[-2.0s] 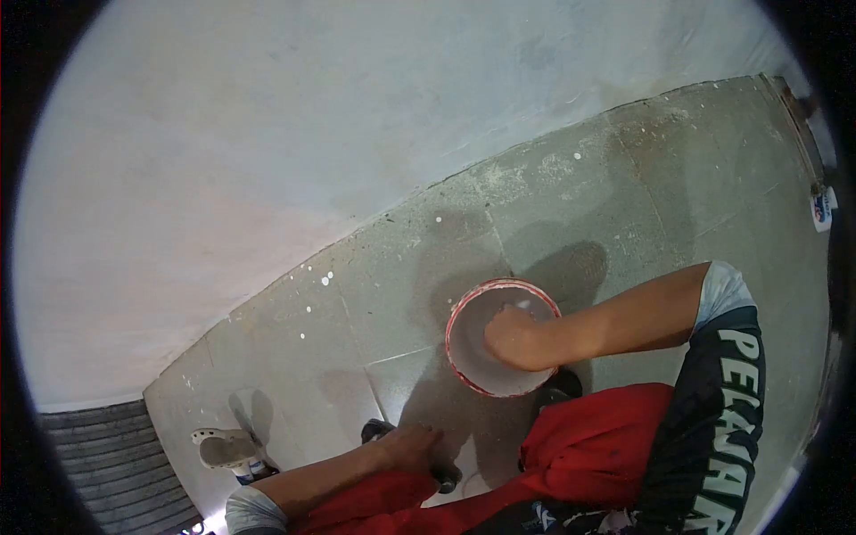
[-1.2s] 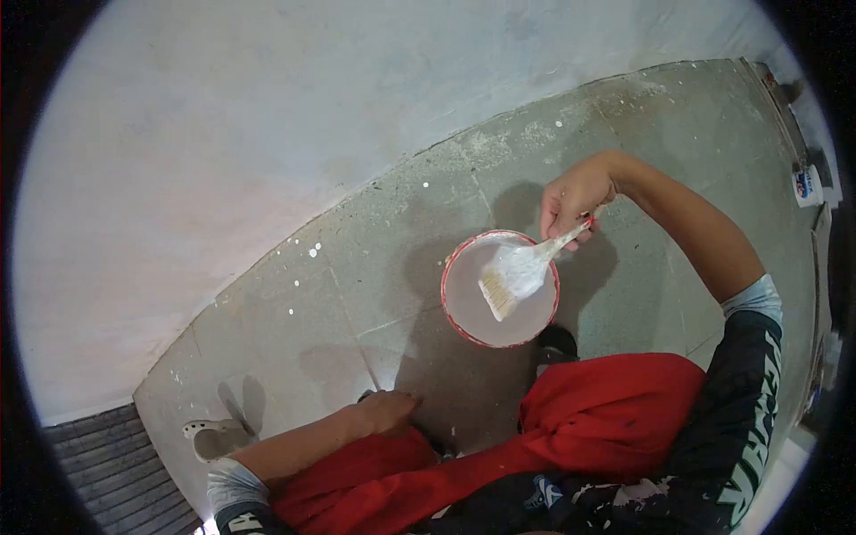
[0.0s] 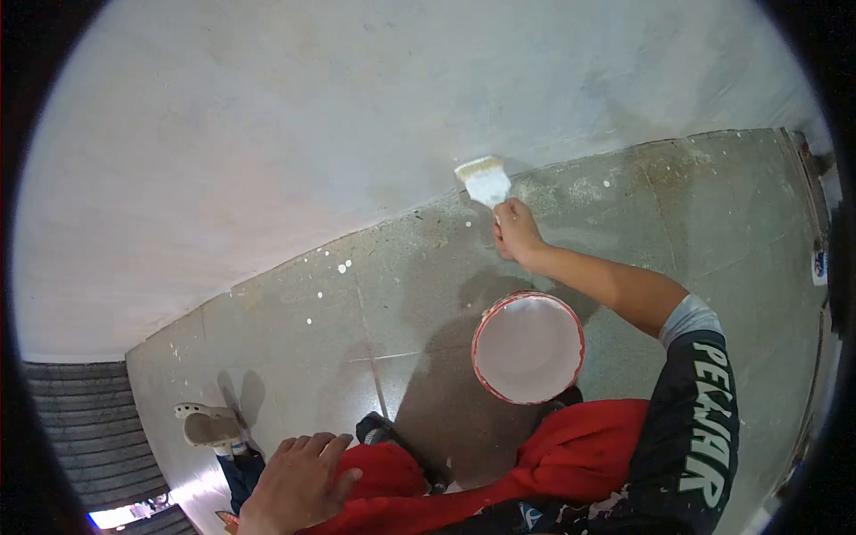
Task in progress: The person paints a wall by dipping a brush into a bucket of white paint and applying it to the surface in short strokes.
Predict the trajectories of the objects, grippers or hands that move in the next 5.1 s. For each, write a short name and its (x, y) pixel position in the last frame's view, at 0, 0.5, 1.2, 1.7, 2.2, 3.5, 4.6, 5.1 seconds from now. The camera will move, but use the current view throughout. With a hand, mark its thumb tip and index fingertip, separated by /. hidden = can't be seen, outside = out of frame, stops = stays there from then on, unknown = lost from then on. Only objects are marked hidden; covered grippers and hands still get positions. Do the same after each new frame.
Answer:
white paintbrush: (488, 186) (486, 185) (517, 150) (516, 152) (512, 99) (474, 178) (525, 132) (536, 185)
left hand: (360, 473)/(348, 438) (361, 471)/(349, 436) (353, 476)/(345, 441) (363, 476)/(348, 439) (362, 479)/(347, 440) (359, 487)/(344, 452) (362, 482)/(347, 444) (362, 498)/(346, 462)
right hand: (495, 203)/(498, 210) (494, 202)/(497, 209) (530, 163)/(532, 172) (527, 170)/(527, 178) (522, 136)/(521, 151) (478, 190)/(479, 204) (536, 159)/(533, 175) (547, 195)/(548, 208)

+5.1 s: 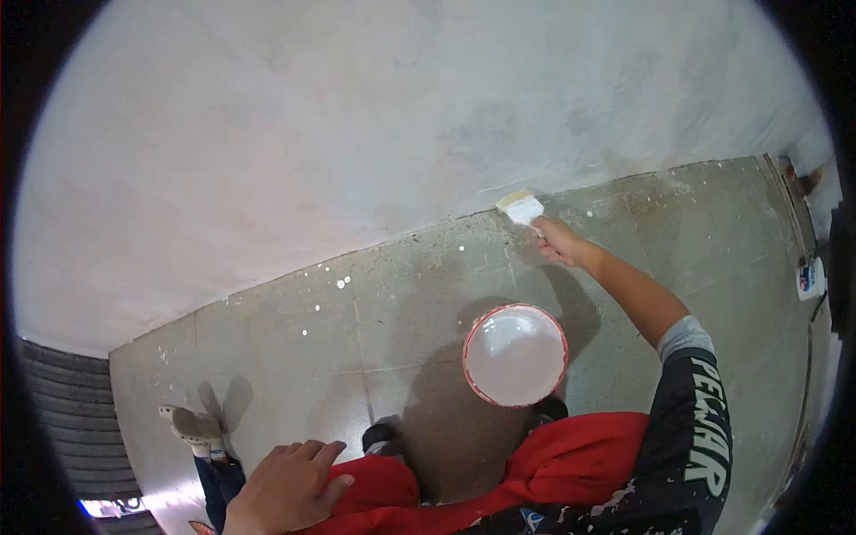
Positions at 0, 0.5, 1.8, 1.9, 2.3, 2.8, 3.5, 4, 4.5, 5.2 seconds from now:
white paintbrush: (524, 210) (556, 263) (477, 369) (477, 367) (472, 368) (470, 366) (485, 381) (488, 339) (393, 157) (401, 130)
red-rimmed paint bucket: (515, 354) (514, 355) (476, 380) stops
left hand: (356, 479)/(341, 445) (359, 442)/(362, 407) (338, 442)/(345, 408) (339, 442)/(346, 409) (338, 440)/(345, 410) (338, 438)/(346, 410) (343, 438)/(351, 409) (346, 441)/(354, 409) (343, 450)/(348, 419) (337, 446)/(345, 414)
right hand: (534, 219)/(534, 231) (566, 279)/(559, 285) (496, 389)/(495, 374) (495, 388)/(495, 375) (488, 386)/(487, 374) (489, 385)/(489, 377) (511, 379)/(518, 385) (519, 338)/(517, 349) (411, 191)/(418, 208) (418, 150)/(422, 168)

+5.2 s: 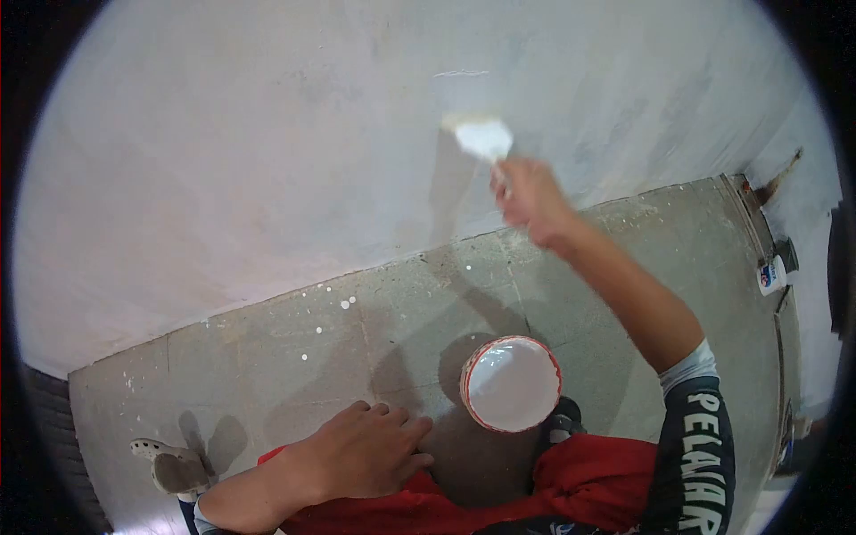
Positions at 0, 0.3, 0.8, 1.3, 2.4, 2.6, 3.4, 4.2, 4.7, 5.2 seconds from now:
white paintbrush: (486, 140) (512, 21) (464, 148) (452, 163) (502, 104) outside (536, 302) (529, 378) (522, 374) (522, 374)
left hand: (427, 458)/(421, 423) (425, 452)/(413, 425) (426, 461)/(420, 425) (426, 457)/(417, 424) (438, 465)/(423, 438) (435, 462)/(423, 433) (409, 349)/(404, 339) (403, 358)/(396, 354) (398, 360)/(391, 355) (397, 358)/(400, 349)
right hand: (499, 160)/(502, 176) (522, 60)/(512, 77) (477, 168)/(478, 181) (463, 188)/(464, 198) (523, 122)/(519, 130) (587, 6)/(574, 17) (580, 309)/(592, 321) (549, 363)/(568, 359) (546, 355)/(561, 349) (547, 354)/(563, 351)

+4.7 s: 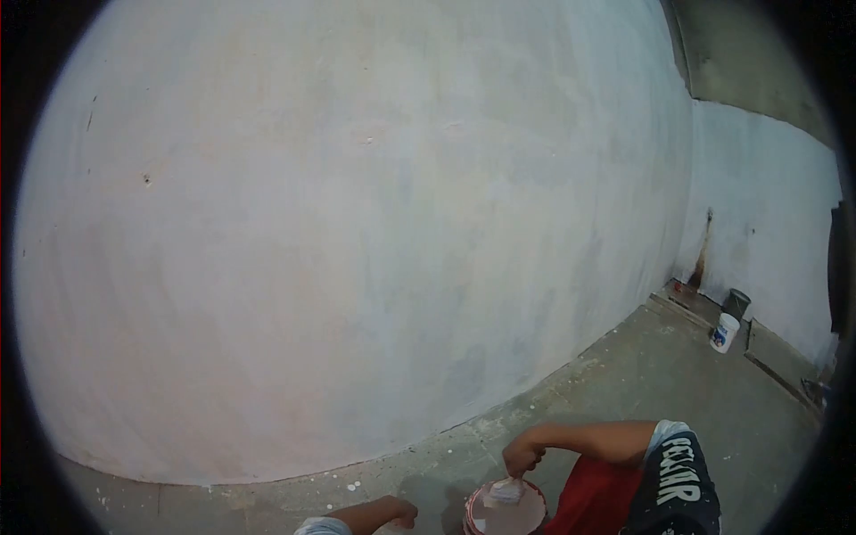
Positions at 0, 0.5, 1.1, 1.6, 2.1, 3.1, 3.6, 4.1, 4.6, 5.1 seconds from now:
left hand: (406, 521)/(398, 520) (404, 520)/(405, 516) (408, 518)/(413, 514) (413, 522)/(415, 516) (414, 519)/(417, 509) (417, 517)/(419, 512) (416, 516)/(416, 513) (416, 517)/(415, 517) (410, 532)/(413, 527) (401, 524)/(400, 521)
right hand: (520, 474)/(529, 465) (521, 472)/(531, 467) (520, 471)/(532, 466) (518, 473)/(532, 466) (518, 472)/(528, 465) (516, 471)/(524, 464) (515, 472)/(523, 469) (517, 475)/(529, 471) (520, 486)/(520, 485) (515, 501)/(509, 504)

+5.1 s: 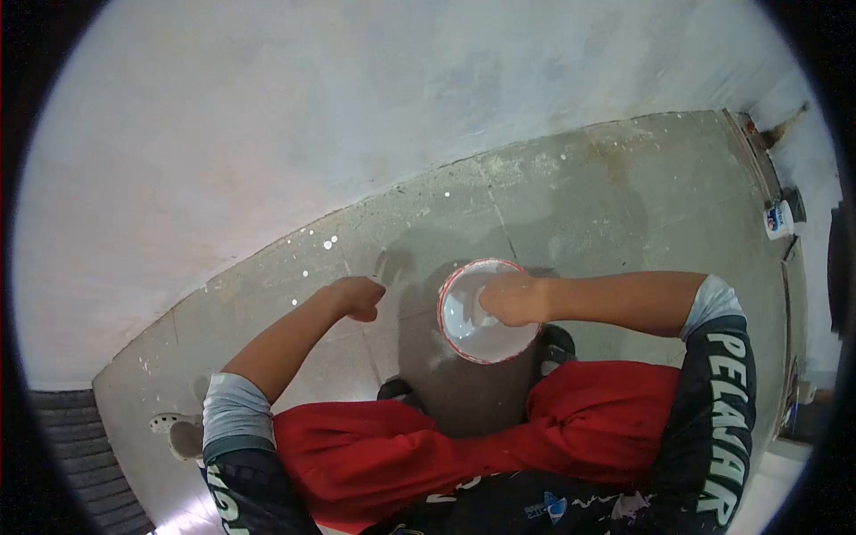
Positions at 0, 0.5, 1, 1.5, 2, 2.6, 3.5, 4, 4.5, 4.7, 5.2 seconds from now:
white paintbrush: (480, 308) (472, 299) (461, 304) (497, 307) (533, 291) (532, 288) (536, 298) (536, 300) (532, 302) (550, 291) (571, 49)
left hand: (365, 306)/(368, 299) (374, 305)/(379, 299) (373, 303)/(378, 295) (373, 303)/(374, 298) (374, 298)/(373, 293) (393, 285)/(391, 271) (376, 313)/(378, 305) (353, 313)/(363, 302) (332, 321)/(350, 311) (342, 339)/(364, 328) (364, 361)/(382, 355)
right hand: (502, 308)/(496, 308) (495, 310)/(491, 309) (486, 313)/(480, 311) (529, 296)/(532, 305) (559, 274)/(559, 289) (551, 267)/(546, 281) (560, 280)/(556, 297) (560, 283)/(556, 299) (562, 291)/(558, 305) (573, 290)/(566, 306) (668, 150)/(608, 170)

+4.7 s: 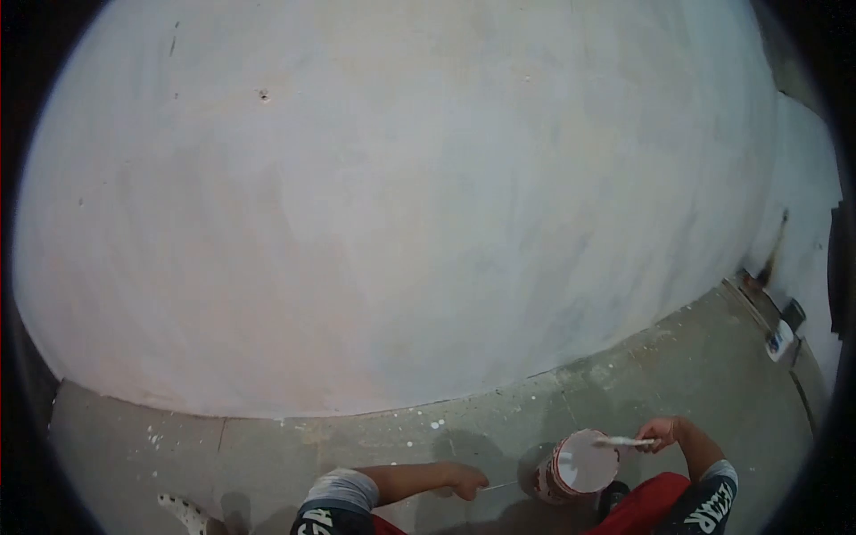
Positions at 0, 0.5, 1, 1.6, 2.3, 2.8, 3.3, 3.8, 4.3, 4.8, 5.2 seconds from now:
white paintbrush: (622, 441) (665, 312) outside (479, 50) (461, 155) (439, 101) (416, 53) (384, 100) (384, 110) (383, 121) hidden
left hand: (468, 489)/(481, 484) (482, 507)/(493, 505) (465, 495)/(468, 487) (452, 489)/(456, 483) (450, 490)/(448, 486) (448, 491)/(444, 488) (456, 494)/(454, 490) (449, 488)/(453, 488) (448, 494)/(445, 490) (452, 494)/(451, 491) (459, 494)/(457, 491)
right hand: (637, 436)/(632, 449) (688, 333)/(674, 344) outside/(600, 18) (505, 19)/(518, 30) (487, 124)/(496, 123) outside (437, 18)/(450, 24) (410, 100)/(421, 95) outside (403, 97)/(414, 93) outside

